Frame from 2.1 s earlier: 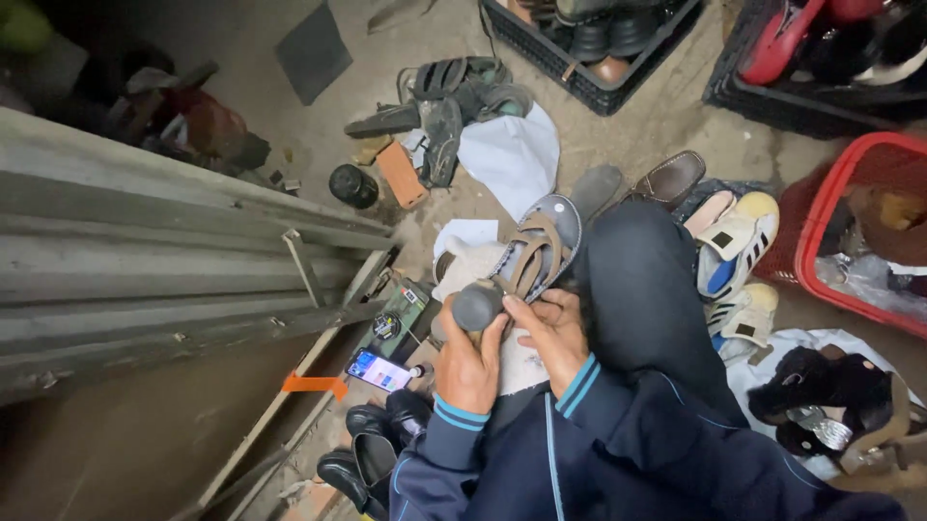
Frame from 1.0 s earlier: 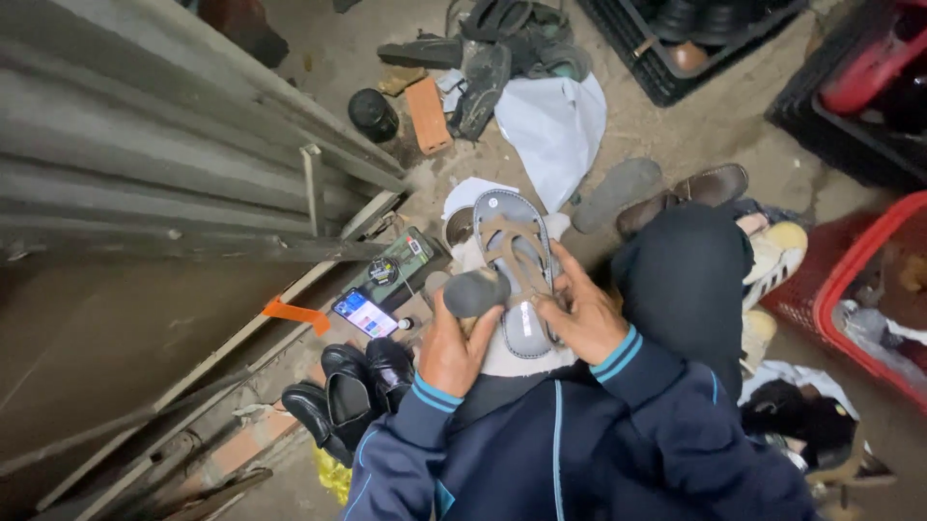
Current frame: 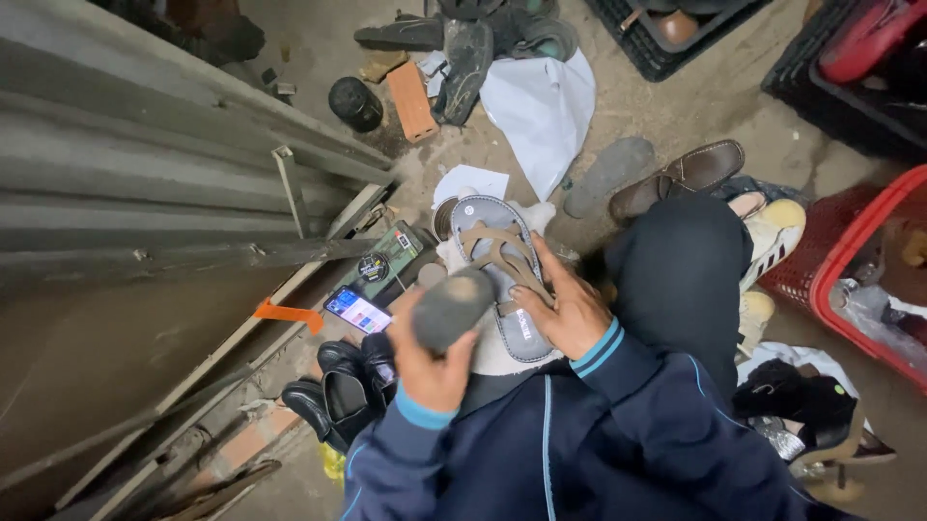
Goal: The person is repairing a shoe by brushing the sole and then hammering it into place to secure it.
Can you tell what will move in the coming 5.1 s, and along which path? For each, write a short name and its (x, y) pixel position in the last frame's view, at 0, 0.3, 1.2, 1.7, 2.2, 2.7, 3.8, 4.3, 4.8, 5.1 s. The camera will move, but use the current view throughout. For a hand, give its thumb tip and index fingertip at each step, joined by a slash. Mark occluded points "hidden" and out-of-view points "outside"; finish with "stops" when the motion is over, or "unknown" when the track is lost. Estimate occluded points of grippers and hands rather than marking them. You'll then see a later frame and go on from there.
black sandal with tan straps: (505, 278) (511, 285) (512, 289) (516, 291) (520, 292) (519, 291) (539, 305) (543, 286) stops
black rubber mallet with wooden handle: (450, 311) (471, 314) (437, 323) (441, 308) (463, 307) (448, 296) (459, 291) (455, 281) (439, 282) (455, 279)
left hand: (471, 328)/(415, 291) (478, 344)/(434, 303) (456, 342)/(406, 304) (467, 324)/(419, 286) (485, 321)/(440, 283) (472, 309)/(427, 273) (487, 305)/(440, 264) (478, 302)/(437, 259) (466, 304)/(413, 263) (478, 302)/(430, 259)
right hand: (513, 291)/(533, 234) (526, 303)/(542, 240) (488, 267)/(512, 211) (496, 260)/(517, 214) (501, 261)/(517, 212) (492, 253)/(506, 212) (504, 285)/(520, 244) (505, 286)/(531, 242) (505, 284)/(539, 245) (506, 287)/(539, 245)

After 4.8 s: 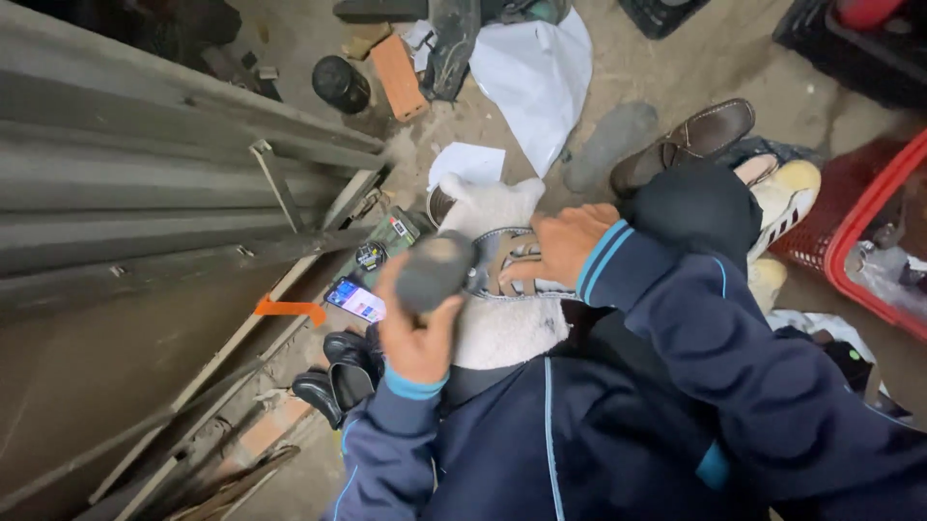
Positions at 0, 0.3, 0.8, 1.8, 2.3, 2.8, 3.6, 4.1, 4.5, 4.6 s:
black sandal with tan straps: (539, 266) (543, 268) (543, 266) (543, 276) (538, 278) (554, 249) (524, 229) (509, 231) stops
black rubber mallet with wooden handle: (433, 275) (450, 270) (453, 266) (462, 272) (451, 296) (455, 302) (468, 311) (450, 308) (429, 290) (452, 276)
left hand: (462, 296)/(404, 257) (475, 292)/(422, 251) (475, 286)/(433, 240) (484, 291)/(440, 246) (474, 310)/(426, 273) (480, 323)/(437, 280) (490, 325)/(445, 282) (477, 328)/(428, 285) (462, 309)/(413, 269) (472, 296)/(432, 263)
right hand: (503, 272)/(537, 227) (503, 276)/(537, 227) (503, 277)/(537, 228) (505, 290)/(534, 235) (509, 304)/(506, 243) (559, 277)/(561, 254) (544, 227)/(560, 201) (498, 247)/(546, 168) (496, 245)/(540, 165) (492, 246)/(534, 163)

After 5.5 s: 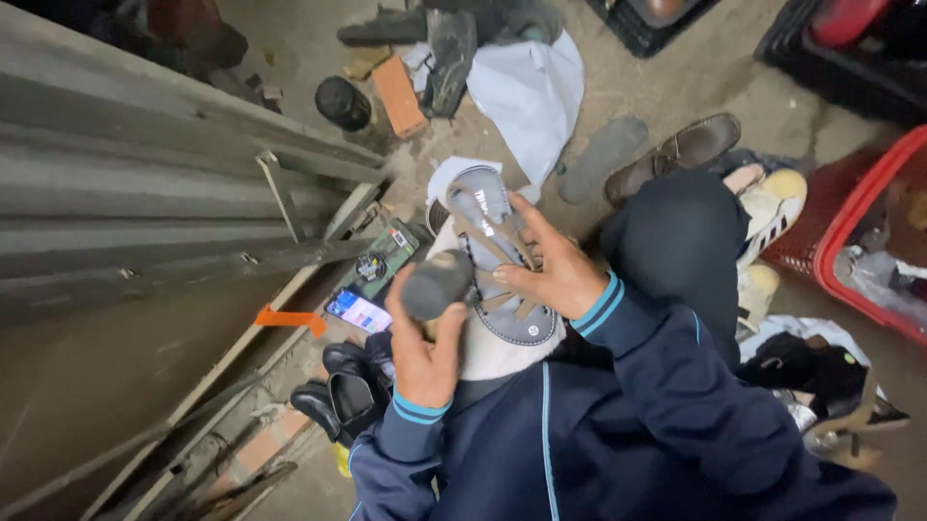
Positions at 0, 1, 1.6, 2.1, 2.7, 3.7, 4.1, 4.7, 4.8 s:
black sandal with tan straps: (501, 255) (505, 273) (509, 272) (501, 273) (497, 278) (496, 285) (495, 286) (500, 295) (503, 295)
black rubber mallet with wooden handle: (436, 287) (452, 298) (459, 297) (453, 297) (448, 305) (415, 291) (424, 281) (424, 275) (412, 270)
left hand: (460, 306)/(409, 267) (471, 315)/(420, 277) (474, 313)/(439, 274) (470, 316)/(431, 274) (463, 322)/(427, 281) (439, 307)/(393, 274) (449, 297)/(408, 268) (448, 292)/(401, 256) (433, 290)/(381, 249)
right hand: (486, 272)/(506, 195) (499, 278)/(511, 209) (479, 254)/(522, 187) (476, 244)/(496, 200) (469, 246)/(487, 251) (473, 254)/(489, 195) (470, 255)/(491, 198) (471, 267)/(484, 214) (471, 267)/(480, 212)

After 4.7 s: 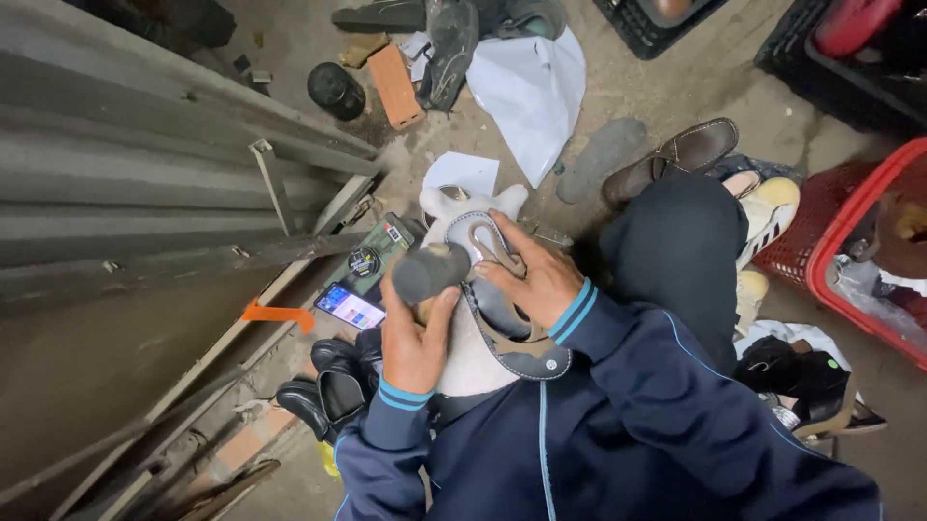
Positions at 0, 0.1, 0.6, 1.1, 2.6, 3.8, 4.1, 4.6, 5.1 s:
black sandal with tan straps: (505, 295) (509, 296) (515, 296) (526, 300) (553, 290) (565, 285) (574, 286) (585, 285) (572, 274)
black rubber mallet with wooden handle: (429, 274) (418, 268) (423, 271) (413, 286) (440, 261) (459, 334) (455, 290) (444, 201) (449, 197)
left hand: (453, 291)/(405, 252) (440, 289)/(385, 245) (448, 295)/(387, 258) (435, 307)/(374, 265) (467, 285)/(410, 242) (458, 363)/(437, 328) (459, 311)/(434, 296) (448, 217)/(415, 199) (445, 218)/(412, 202)
right hand: (477, 266)/(490, 212) (477, 266)/(486, 210) (479, 266)/(488, 212) (492, 280)/(491, 225) (513, 272)/(510, 227) (538, 260)/(555, 234) (554, 266)/(574, 244) (576, 260)/(596, 243) (561, 250)/(581, 234)

